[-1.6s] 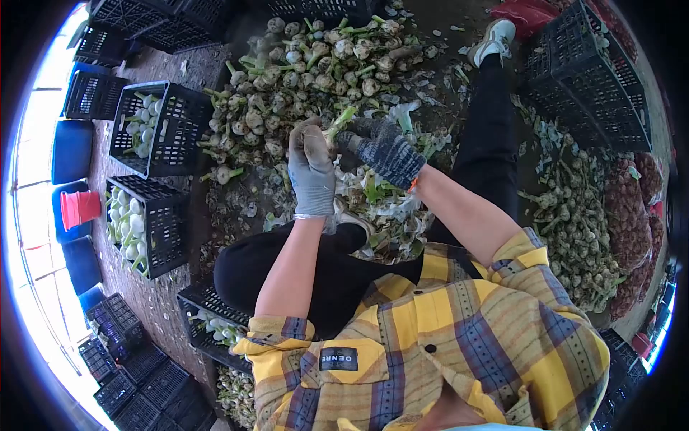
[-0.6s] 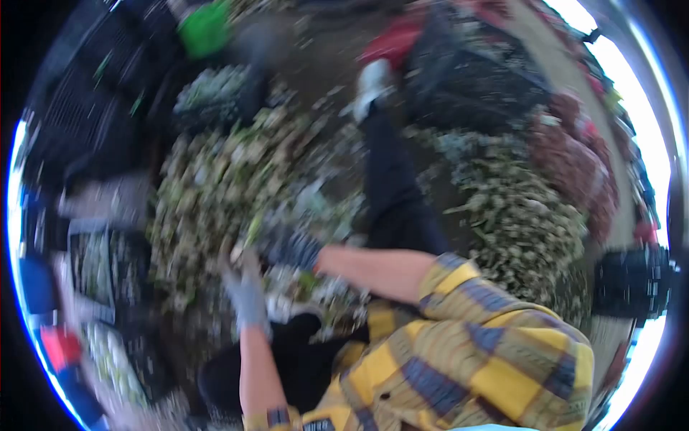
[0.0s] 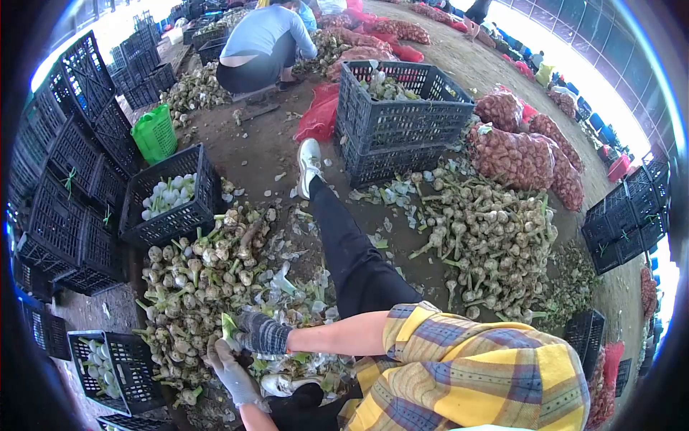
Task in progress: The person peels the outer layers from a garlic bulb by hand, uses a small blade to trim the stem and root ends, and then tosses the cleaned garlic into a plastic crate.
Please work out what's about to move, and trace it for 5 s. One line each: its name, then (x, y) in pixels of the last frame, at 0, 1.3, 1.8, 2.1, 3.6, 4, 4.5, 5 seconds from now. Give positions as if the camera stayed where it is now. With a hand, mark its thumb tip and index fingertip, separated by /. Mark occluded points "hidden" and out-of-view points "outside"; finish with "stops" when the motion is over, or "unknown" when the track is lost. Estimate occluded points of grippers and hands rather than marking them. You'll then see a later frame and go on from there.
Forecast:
garlic bulb with green stem: (229, 343) (229, 343) (218, 352) (210, 358) (228, 347) (217, 356) (230, 351) (222, 357)
left hand: (218, 341)/(218, 336) (218, 345)/(223, 337) (202, 348)/(211, 340) (195, 354)/(203, 344) (211, 345)/(219, 338) (198, 355)/(206, 347) (211, 348)/(216, 343) (206, 353)/(212, 344)
right hand: (237, 335)/(237, 328) (236, 333)/(239, 337) (236, 327)/(238, 331) (255, 318)/(255, 314) (245, 331)/(241, 325) (258, 338)/(257, 340) (235, 340)/(233, 338) (238, 351)/(223, 335)

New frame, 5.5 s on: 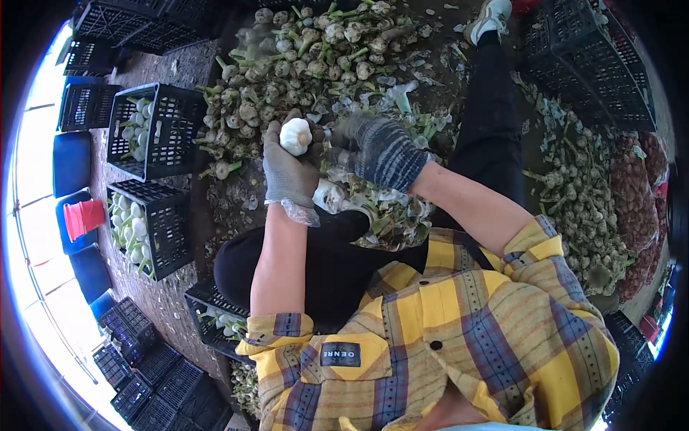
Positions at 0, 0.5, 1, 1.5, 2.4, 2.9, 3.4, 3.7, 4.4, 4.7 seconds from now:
garlic bulb with green stem: (295, 136) (305, 137) (305, 141) (349, 108) (347, 122) (341, 127) (339, 135) (344, 144) stops
wide-bladed knife with wooden handle: (402, 31) (402, 31) (402, 31) (402, 31) (405, 31) (416, 44) (361, 145) (364, 161) (369, 163) (376, 155)
left hand: (275, 125)/(295, 116) (288, 125)/(307, 127) (287, 131)/(307, 131) (336, 130)/(315, 120) (365, 125)/(347, 114) (366, 133)/(339, 114) (357, 145)/(337, 122) (365, 155)/(351, 124) (369, 158)/(360, 130) (369, 158)/(360, 129)
right hand: (332, 160)/(339, 144) (342, 118)/(345, 114) (354, 118)/(349, 109) (345, 120)/(347, 90) (394, 30)/(390, 37) (412, 65)/(415, 55) (401, 151)/(373, 117) (404, 156)/(381, 126) (406, 140)/(401, 129) (418, 135)/(402, 120)

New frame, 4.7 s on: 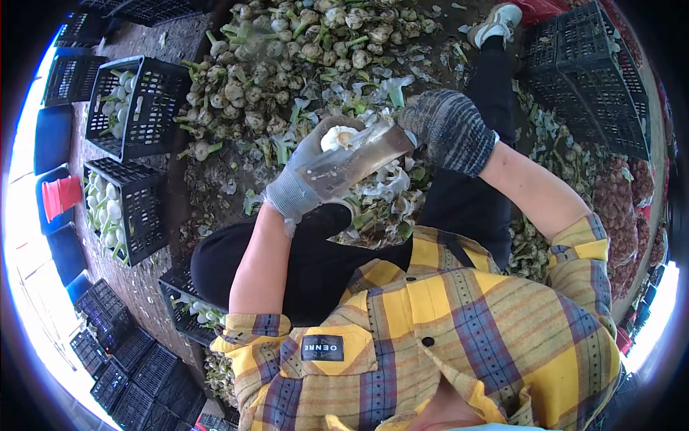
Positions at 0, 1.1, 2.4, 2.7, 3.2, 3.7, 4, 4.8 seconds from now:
garlic bulb with green stem: (339, 142) (332, 125) hidden hidden hidden hidden hidden hidden
wide-bladed knife with wooden handle: (371, 153) (357, 138) (424, 84) (432, 54) (428, 61) (424, 68) stops
garlic bulb with green stem: hidden hidden hidden hidden (353, 16) (292, 101) (288, 121) (292, 132)
left hand: (367, 159)/(358, 125) (357, 151)/(335, 111) outside (285, 84)/(293, 83) (299, 90)/(305, 88) (271, 97)/(279, 97) (252, 108)/(264, 91) (263, 112)/(283, 100)
right hand: (418, 137)/(404, 120) (396, 150)/(393, 128) (414, 96)/(429, 96) (418, 63)/(432, 59) (354, 23)/(358, 9) (305, 119)/(289, 85) (305, 108)/(302, 104) (310, 122)/(303, 117)

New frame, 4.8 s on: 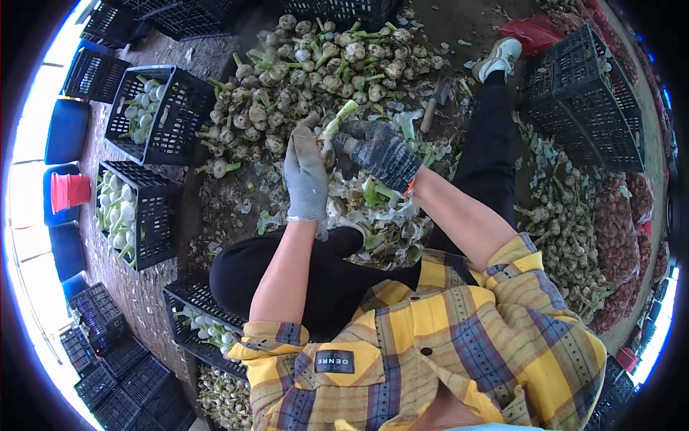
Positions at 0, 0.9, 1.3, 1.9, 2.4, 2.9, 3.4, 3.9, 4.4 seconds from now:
garlic bulb with green stem: (324, 149) (329, 136) (327, 138) (308, 143) (316, 149) (331, 155) (329, 151) (332, 144) (313, 146)
left hand: (301, 128)/(317, 120) (312, 128)/(318, 124) (307, 126)/(328, 128) (290, 128)/(309, 126) (292, 129)/(314, 128) (310, 130)/(332, 135) (313, 126)/(321, 127) (316, 130)/(321, 128) (292, 128)/(304, 123)
right hand: (341, 141)/(334, 137) (347, 127)/(344, 130) (345, 127)/(335, 134) (355, 125)/(342, 126) (358, 156)/(367, 140) (343, 149)/(334, 147) (358, 137)/(353, 131) (358, 139)/(351, 129) (377, 154)/(379, 142)

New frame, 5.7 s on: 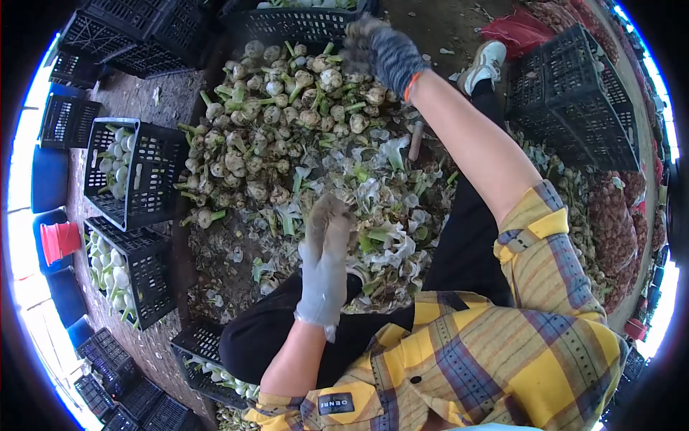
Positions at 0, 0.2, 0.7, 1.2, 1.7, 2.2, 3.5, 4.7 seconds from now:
garlic bulb with green stem: hidden hidden (376, 106) (314, 214) (324, 237) (323, 234) (319, 229) (325, 244)
left hand: (337, 219)/(328, 199) (334, 218)/(331, 198) (326, 207)/(326, 195) (307, 213)/(294, 195) (313, 234)/(308, 210) (293, 217)/(319, 209) (307, 220)/(320, 212) (301, 227)/(321, 219)
right hand: (357, 31)/(347, 41) (360, 93)/(363, 81) (366, 114)/(377, 101) (325, 213)/(318, 198) (333, 227)/(331, 216) (339, 221)/(336, 206) (350, 207)/(338, 205) (338, 239)/(327, 227)

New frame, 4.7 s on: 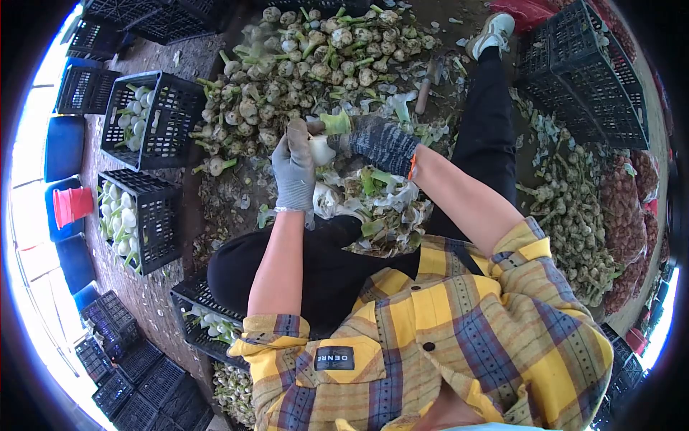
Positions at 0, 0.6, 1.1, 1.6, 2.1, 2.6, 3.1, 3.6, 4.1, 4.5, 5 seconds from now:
garlic bulb with green stem: (320, 150) (316, 145) (319, 147) (293, 147) (297, 153) (134, 101) hidden hidden hidden hidden hidden
garlic bulb with green stem: (366, 77) (366, 77) (366, 77) (366, 77) (366, 77) (366, 77) (366, 77) (341, 84) (306, 133) stops
left hand: (297, 125)/(318, 128) (295, 126)/(307, 117) (301, 125)/(304, 124) (273, 133)/(286, 125) (275, 140)/(291, 136) (143, 134)/(167, 114) (299, 116)/(316, 112) (303, 117)/(316, 116) (282, 123)/(289, 117) (304, 129)/(295, 115) (290, 124)/(294, 120)
right hand: (332, 143)/(324, 138) (346, 127)/(349, 126) (335, 135)/(329, 134) (372, 139)/(369, 132) (355, 154)/(355, 138) (369, 157)/(379, 154) (365, 82)/(381, 77) (344, 90)/(345, 78) (328, 125)/(327, 131) (326, 132)/(326, 127) (332, 135)/(328, 130)

